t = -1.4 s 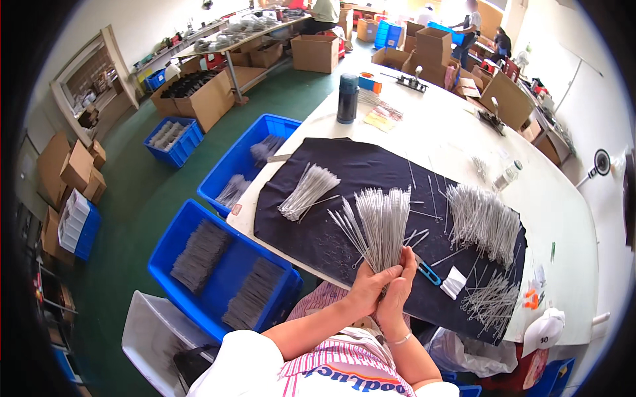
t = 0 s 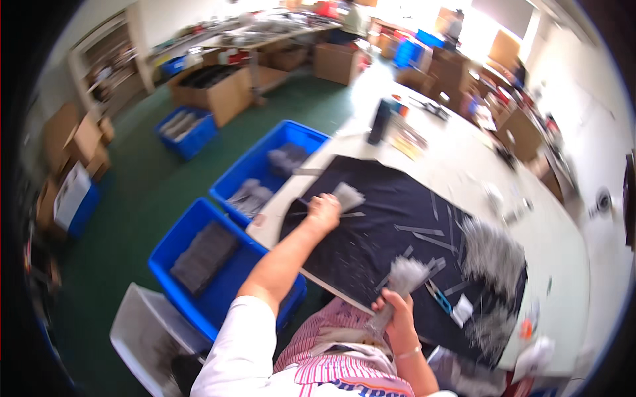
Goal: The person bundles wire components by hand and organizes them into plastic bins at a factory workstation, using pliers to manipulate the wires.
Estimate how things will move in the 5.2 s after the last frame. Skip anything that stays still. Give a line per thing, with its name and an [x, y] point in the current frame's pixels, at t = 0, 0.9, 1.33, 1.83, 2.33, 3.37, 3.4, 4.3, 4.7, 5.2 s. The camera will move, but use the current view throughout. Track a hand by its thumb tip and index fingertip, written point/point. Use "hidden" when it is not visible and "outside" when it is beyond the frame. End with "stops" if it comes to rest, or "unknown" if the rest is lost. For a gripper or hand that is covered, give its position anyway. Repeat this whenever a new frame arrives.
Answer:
large bundle of wire brushes: [397, 290] [395, 283] [357, 266] [339, 252] [324, 236] [320, 235] [318, 237] [253, 293] [268, 310] hidden
small bundle of wire brushes: [336, 201] [310, 187] hidden hidden hidden hidden hidden hidden hidden hidden
left hand: [330, 211]/[326, 200] [322, 195]/[320, 187] [354, 257]/[362, 257] [351, 264]/[360, 256] [323, 226]/[334, 230] [320, 215]/[331, 217] [322, 220]/[333, 222] [252, 305]/[249, 290] [267, 308]/[271, 307] [274, 317]/[280, 307]
right hand: [387, 293]/[389, 286] [382, 285]/[387, 278] [362, 252]/[363, 250] [327, 282]/[355, 254] [318, 250]/[339, 228] [317, 222]/[323, 222] [321, 225]/[327, 225] [333, 341]/[337, 338] [338, 352]/[341, 348] [326, 354]/[332, 351]

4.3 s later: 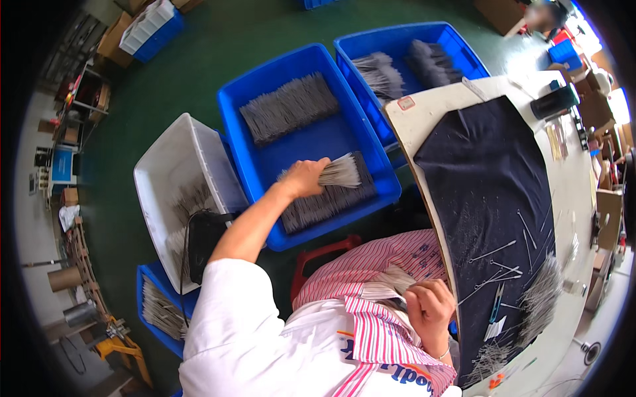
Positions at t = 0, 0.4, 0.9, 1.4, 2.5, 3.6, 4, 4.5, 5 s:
large bundle of wire brushes: [330, 174] [327, 195] hidden hidden hidden hidden hidden hidden hidden
blue thread snips: [496, 303] [496, 303] [496, 303] [496, 303] [496, 303] [499, 304] [511, 317] [508, 310] [502, 311]
single wire brush: [494, 250] [494, 250] [494, 250] [494, 250] [510, 245] [493, 265] [485, 270] [472, 274] [471, 279]
single wire brush: hidden hidden hidden [475, 283] [499, 275] [497, 284] [488, 288] [476, 291] [474, 296]
left hand: [321, 187]/[326, 169] [326, 192]/[331, 193] [325, 203]/[336, 195] [327, 170]/[330, 158] [502, 256]/[502, 258] [480, 288]/[481, 290] [473, 290]/[471, 293] [458, 287]/[461, 288] [459, 291]/[460, 293]
right hand: [407, 292]/[414, 292] [395, 301]/[402, 299] [383, 297]/[391, 297] [471, 279]/[470, 288] [466, 294]/[464, 295] [497, 311]/[491, 314] [512, 327]/[516, 318] [508, 323]/[517, 321] [502, 323]/[509, 326]

